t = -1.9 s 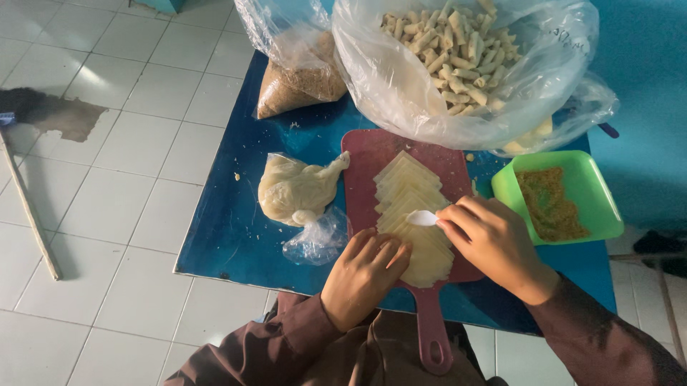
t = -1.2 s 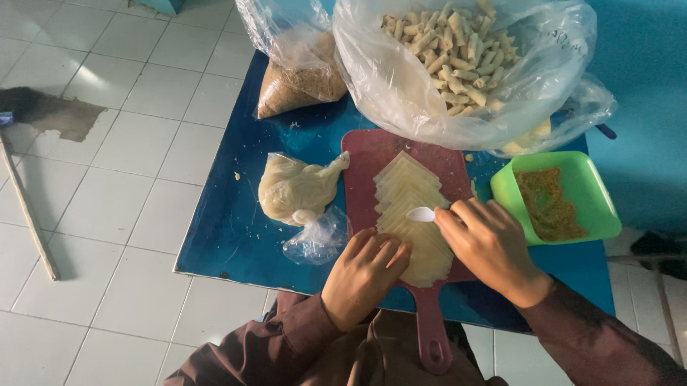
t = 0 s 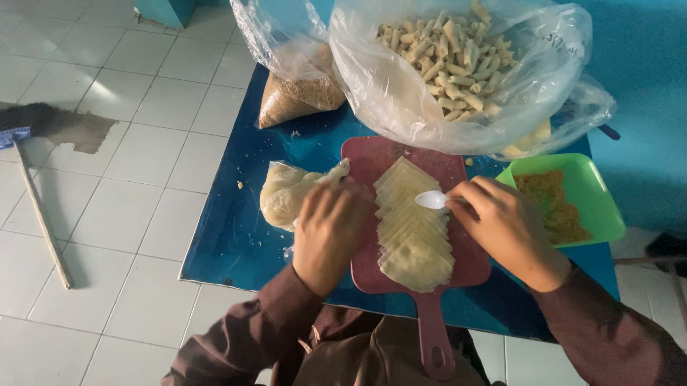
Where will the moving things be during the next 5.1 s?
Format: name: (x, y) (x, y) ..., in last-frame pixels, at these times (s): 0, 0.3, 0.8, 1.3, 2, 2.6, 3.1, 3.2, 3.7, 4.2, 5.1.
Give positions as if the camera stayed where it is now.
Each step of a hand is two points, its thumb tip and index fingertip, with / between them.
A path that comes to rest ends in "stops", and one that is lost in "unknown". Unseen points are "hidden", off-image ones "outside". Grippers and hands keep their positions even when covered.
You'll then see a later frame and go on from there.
small white plastic spoon: (442, 200) (442, 199) (448, 206) (452, 214) (452, 217) (452, 217) (436, 222) (433, 218) (419, 214) (425, 211) (427, 215)
knotted plastic bag of pale paste: (288, 196) (282, 196) (315, 207) (317, 206) (318, 206) (319, 204) (316, 205) (316, 205) (315, 204) (314, 199) (319, 209)
left hand: (358, 218)/(364, 195) (334, 185)/(334, 176) (382, 221)/(380, 211) (391, 224)/(394, 214) (401, 219)/(416, 206) (406, 210)/(414, 204) (402, 208)/(406, 204) (400, 210)/(405, 204) (397, 208)/(404, 201) (347, 187)/(345, 177) (386, 274)/(403, 242)
right hand: (450, 204)/(457, 199) (449, 202)/(454, 199) (455, 210)/(457, 202) (458, 219)/(462, 209) (457, 224)/(463, 215) (459, 223)/(464, 215) (446, 229)/(447, 216) (444, 225)/(447, 214) (428, 215)/(435, 211) (434, 212)/(436, 206) (439, 216)/(433, 210)

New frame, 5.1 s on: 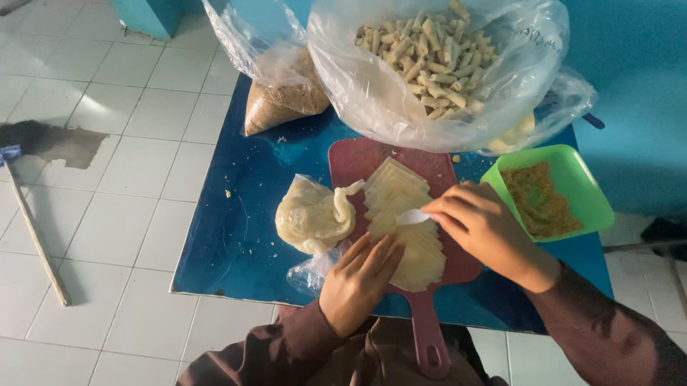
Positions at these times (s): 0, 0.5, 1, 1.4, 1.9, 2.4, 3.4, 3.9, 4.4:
small white plastic spoon: (422, 216) (414, 195) (420, 203) (431, 195) (412, 190) (422, 191) (408, 163) (431, 167) (410, 166)
knotted plastic bag of pale paste: (313, 216) (313, 216) (297, 209) stops
left hand: (385, 277)/(399, 244) (383, 263)/(390, 242) (364, 235)/(374, 207) (371, 243)/(383, 215) stops
right hand: (434, 216)/(428, 210) (431, 203)/(422, 198) (430, 207)/(427, 198) (441, 200)/(438, 196) (427, 193)/(417, 189) (428, 193)/(426, 186) (420, 170)/(414, 165) (437, 168)/(435, 164) (417, 167)/(412, 163)

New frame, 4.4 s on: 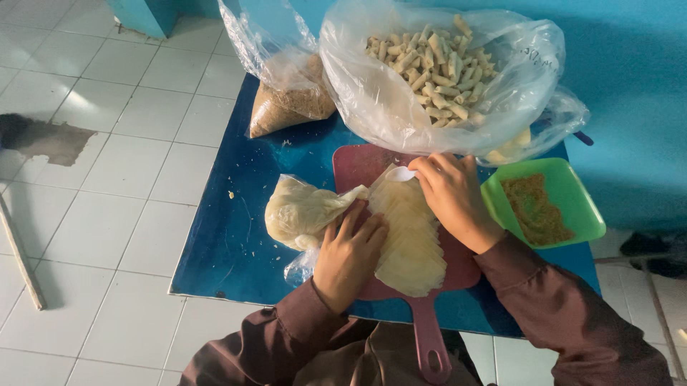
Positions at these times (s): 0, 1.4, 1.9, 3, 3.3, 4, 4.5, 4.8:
small white plastic spoon: (410, 174) (418, 167) (446, 183) (446, 203) stops
left hand: (375, 249)/(385, 224) (375, 249)/(385, 224) (372, 249)/(382, 221) (381, 276)/(373, 260) (381, 280)/(373, 271) (383, 282)/(374, 278) (375, 289)/(375, 282) (395, 274)/(385, 274)
right hand: (418, 175)/(414, 171) (424, 172)/(419, 166) (454, 205)/(449, 198) (506, 203)/(507, 194) (532, 194)/(534, 191) (420, 284)/(411, 270) (416, 290)/(404, 273) (423, 289)/(410, 270)

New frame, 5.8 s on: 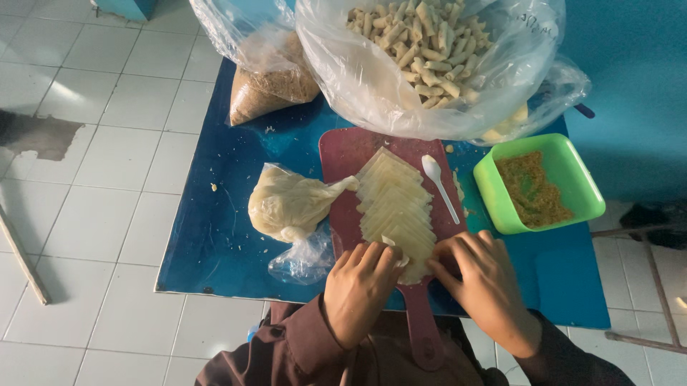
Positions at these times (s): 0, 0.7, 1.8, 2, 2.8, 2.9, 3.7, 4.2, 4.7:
thin pale spring roll wrapper: (411, 262) (406, 259) (398, 248) (400, 253) (399, 253) (399, 251) (402, 246) (403, 244) (402, 240)
left hand: (398, 272)/(393, 256) (386, 288)/(400, 266) (384, 289)/(399, 266) (369, 288)/(381, 266) (393, 262)/(384, 254) (392, 260)/(384, 251) (386, 275)/(399, 256) (388, 273)/(396, 252) (387, 260)/(395, 240)
right hand: (431, 267)/(440, 253) (431, 261)/(439, 251) (413, 277)/(402, 260) (417, 277)/(401, 260) (408, 285)/(405, 255) (408, 280)/(404, 254) (419, 270)/(406, 253) (413, 271)/(406, 252) (419, 257)/(413, 244)

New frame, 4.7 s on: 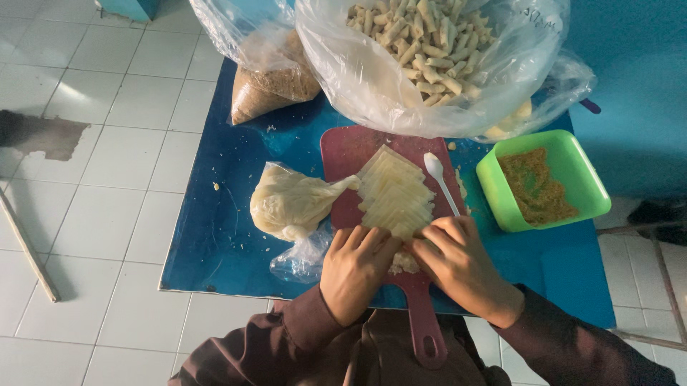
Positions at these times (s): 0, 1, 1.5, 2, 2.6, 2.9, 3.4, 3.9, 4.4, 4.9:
thin pale spring roll wrapper: (404, 239) (403, 234) (403, 225) (397, 220) (454, 80) stops
left hand: (389, 259)/(397, 239) (386, 261)/(395, 235) (391, 247)/(391, 217) (376, 252)/(378, 221) (385, 257)/(372, 235) (382, 259)/(371, 245) (381, 257)/(369, 238) (380, 256)/(371, 249) (390, 250)/(384, 236) (397, 251)/(396, 239)
right hand: (421, 256)/(416, 242) (423, 246)/(415, 233) (432, 248)/(418, 233) (411, 228)/(405, 214) (538, 148)/(543, 139) (506, 185)/(504, 168) (515, 182)/(513, 173) (431, 233)/(428, 223) (414, 262)/(398, 246) (420, 253)/(414, 241)

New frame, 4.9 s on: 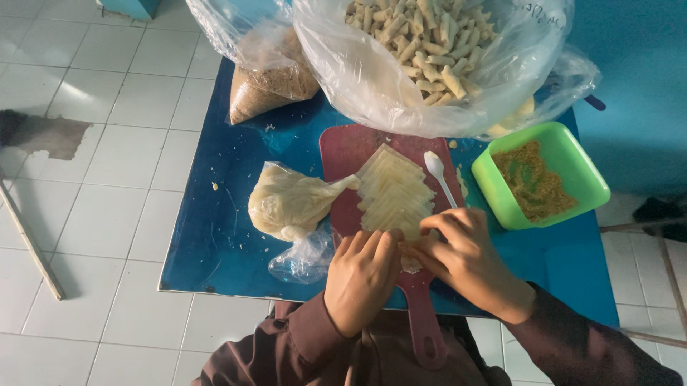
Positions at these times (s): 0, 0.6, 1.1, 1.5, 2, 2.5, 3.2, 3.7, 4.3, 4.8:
thin pale spring roll wrapper: (406, 248) (417, 251) (400, 249) (401, 239) (402, 241) (402, 236) (404, 234) (404, 233) (407, 228) (401, 228)
left hand: (397, 252)/(396, 240) (405, 262)/(402, 247) (397, 265)/(393, 239) (388, 276)/(398, 254) (393, 249)/(392, 237) (383, 264)/(393, 249) (392, 245)/(391, 232) (393, 252)/(392, 231) (393, 241)/(394, 222) (383, 247)/(389, 228)
right hand: (420, 254)/(414, 242) (434, 254)/(440, 244) (411, 262)/(400, 248) (416, 266)/(407, 249) (411, 251)/(409, 238) (415, 259)/(410, 247) (417, 249)/(415, 239) (416, 254)/(413, 240) (424, 245)/(412, 230) (417, 245)/(410, 231)

